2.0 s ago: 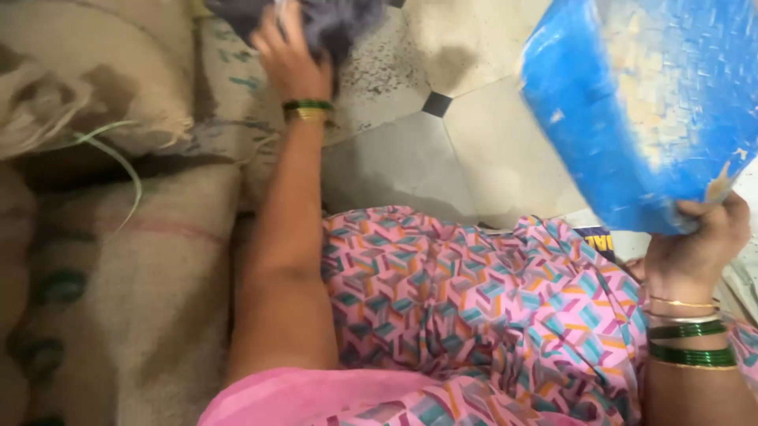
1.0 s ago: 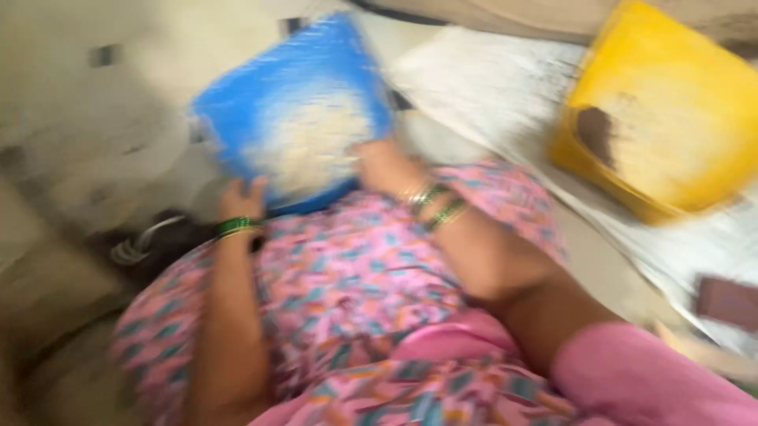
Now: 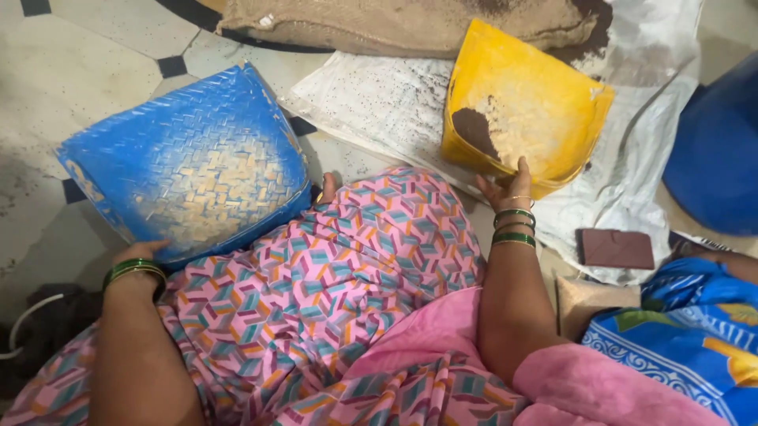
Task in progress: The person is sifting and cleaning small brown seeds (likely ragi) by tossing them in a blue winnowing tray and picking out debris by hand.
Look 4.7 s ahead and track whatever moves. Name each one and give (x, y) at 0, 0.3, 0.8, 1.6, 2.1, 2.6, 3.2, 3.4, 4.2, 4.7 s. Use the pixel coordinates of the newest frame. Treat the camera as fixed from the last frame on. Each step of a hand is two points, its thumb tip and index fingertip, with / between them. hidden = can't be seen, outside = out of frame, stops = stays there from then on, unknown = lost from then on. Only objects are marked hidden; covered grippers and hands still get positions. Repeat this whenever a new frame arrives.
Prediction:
blue woven winnowing tray: (192, 168) (171, 168) (301, 173) (328, 234) (286, 183) (271, 173) (290, 182) (288, 211) (298, 199) (290, 199)
yellow winnowing tray: (523, 112) (530, 118) (496, 3) (210, 200) (489, 35) (559, 80) (447, 166) stops
left hand: (168, 235)/(163, 243) (146, 238)/(124, 216) (212, 246)/(207, 216) (234, 230)/(231, 203) (202, 246)/(202, 208) (201, 256)/(193, 215) (198, 283)/(172, 241) (154, 251)/(176, 236) (181, 235)/(184, 224) (175, 235)/(179, 220)
right hand: (519, 153)/(495, 159) (503, 164)/(495, 158) (500, 93)/(490, 69) (372, 155)/(375, 127) (504, 105)/(514, 88) (548, 133)/(543, 135) (390, 178)/(401, 125) (388, 187)/(385, 149) (320, 240)/(312, 233) (318, 216)/(317, 209)

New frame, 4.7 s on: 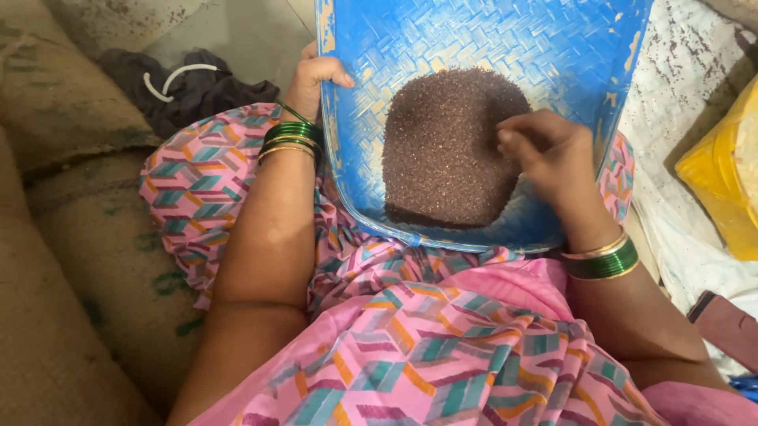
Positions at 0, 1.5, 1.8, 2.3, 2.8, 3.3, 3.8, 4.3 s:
blue woven winnowing tray: (474, 101) (487, 110) (483, 102) stops
left hand: (340, 73)/(350, 58) (353, 88)/(362, 74) (347, 85)/(361, 66) (344, 91)/(353, 74) (346, 91)/(353, 73) (346, 89)/(353, 70) (356, 90)/(363, 77) (356, 92)/(361, 79)
right hand: (501, 138)/(502, 130) (435, 170)/(427, 164) (444, 160)/(412, 141) (490, 210)/(463, 212) (508, 208)/(488, 208) (483, 159)/(447, 142) (486, 69)/(458, 23) (585, 57)/(577, 20)

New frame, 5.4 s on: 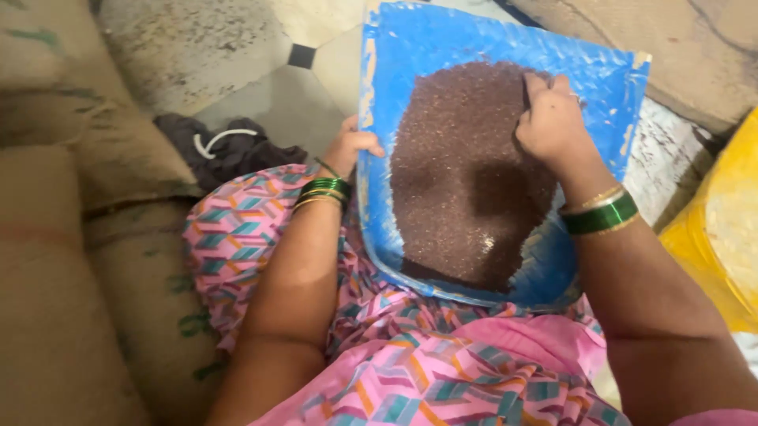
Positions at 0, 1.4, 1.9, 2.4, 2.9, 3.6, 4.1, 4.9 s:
blue woven winnowing tray: (491, 160) (492, 156) (519, 155) (446, 133) outside (448, 32) outside (448, 32)
left hand: (376, 149)/(385, 133) (372, 142)/(376, 132) (404, 165)/(418, 155) (355, 162)/(358, 140) (321, 52)/(321, 47) (341, 81)/(342, 75) (330, 28)/(335, 26) (346, 68)/(341, 68)
right hand: (532, 114)/(525, 77) (557, 179)/(540, 150) (621, 174)/(609, 182) (544, 161)/(539, 156) (549, 57)/(559, 39) (520, 98)/(521, 86) (575, 55)/(570, 56) (549, 61)/(524, 77)

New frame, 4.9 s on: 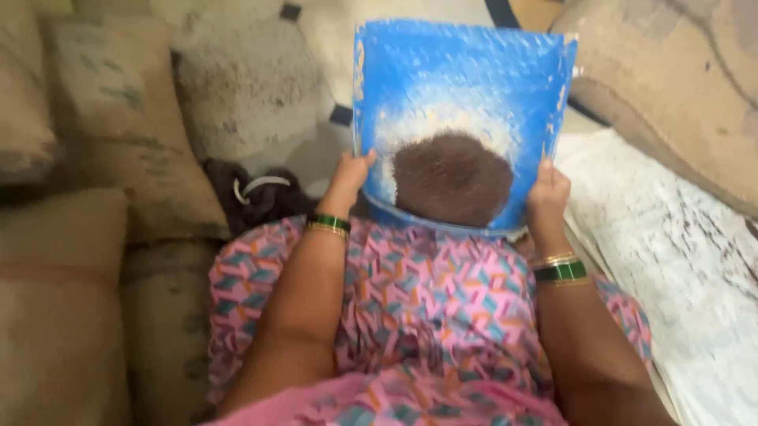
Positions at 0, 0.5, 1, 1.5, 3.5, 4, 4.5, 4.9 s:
blue woven winnowing tray: (459, 130) (462, 132) (484, 82) (491, 116) hidden outside (408, 165) (423, 155)
left hand: (373, 153)/(369, 153) (366, 162)/(365, 158) (363, 141)/(365, 137) (362, 157)/(364, 153) (348, 171)/(343, 171) (350, 161)/(353, 168) (302, 133)/(339, 120) (325, 139)/(344, 125)
right hand: (547, 159)/(527, 170) (552, 185)/(535, 187) (588, 165)/(558, 166) (595, 189)/(569, 190) unknown

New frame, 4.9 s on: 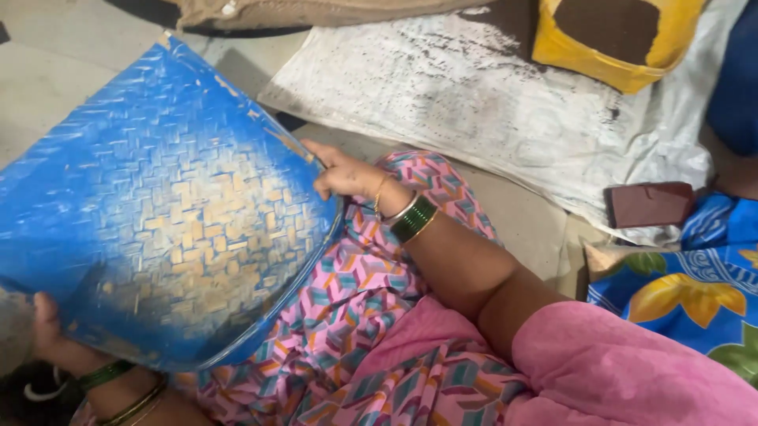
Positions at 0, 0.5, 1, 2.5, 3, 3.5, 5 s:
blue woven winnowing tray: (166, 213) (182, 221) (201, 231) (246, 251) (281, 238) (310, 240) (269, 233)
yellow winnowing tray: (614, 35) (614, 35) (614, 35) outside (337, 31) (133, 166) (575, 28)
left hand: (33, 304)/(53, 260) (65, 293)/(83, 269) (121, 295)/(124, 273) (136, 291)/(143, 278) (165, 261)/(170, 240) (195, 260)/(195, 246) (180, 287)/(177, 265)
right hand: (316, 190)/(287, 152) (325, 191)/(302, 158) (509, 61)/(537, 49) (536, 99)/(531, 97) (425, 109)/(430, 68) (369, 141)/(378, 96) (598, 73)/(587, 70)

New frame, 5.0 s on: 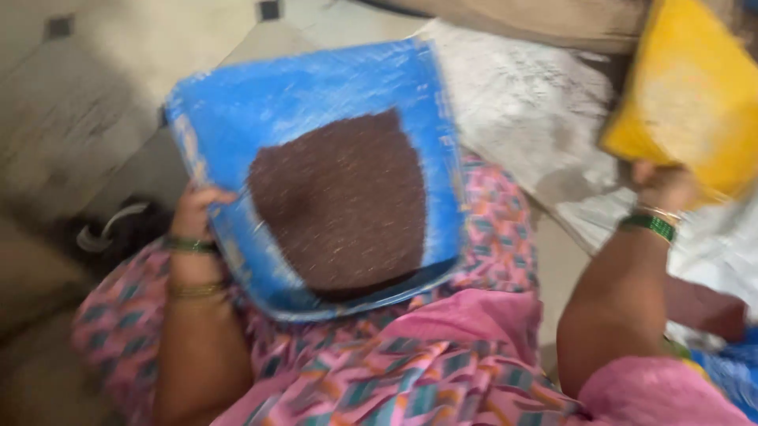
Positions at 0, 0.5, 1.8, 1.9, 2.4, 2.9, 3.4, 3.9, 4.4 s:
blue woven winnowing tray: (322, 180) (353, 167) (364, 166) (361, 166) (363, 161) (359, 159) (354, 162) stops
yellow winnowing tray: (687, 106) (536, 190) stops
left hand: (226, 194)/(230, 173) (229, 196)/(225, 166) (252, 184)/(250, 166) (251, 184)/(248, 165) (257, 179)/(253, 162) (257, 179)/(254, 163) (252, 177)/(250, 158) stops
right hand: (683, 157)/(673, 151) (476, 142)/(464, 150) (360, 140)/(334, 117) (388, 137)/(368, 126) (373, 211)/(339, 204) (457, 168)/(426, 155) (415, 155)/(382, 147) (392, 234)/(358, 240) (332, 283)/(296, 283)

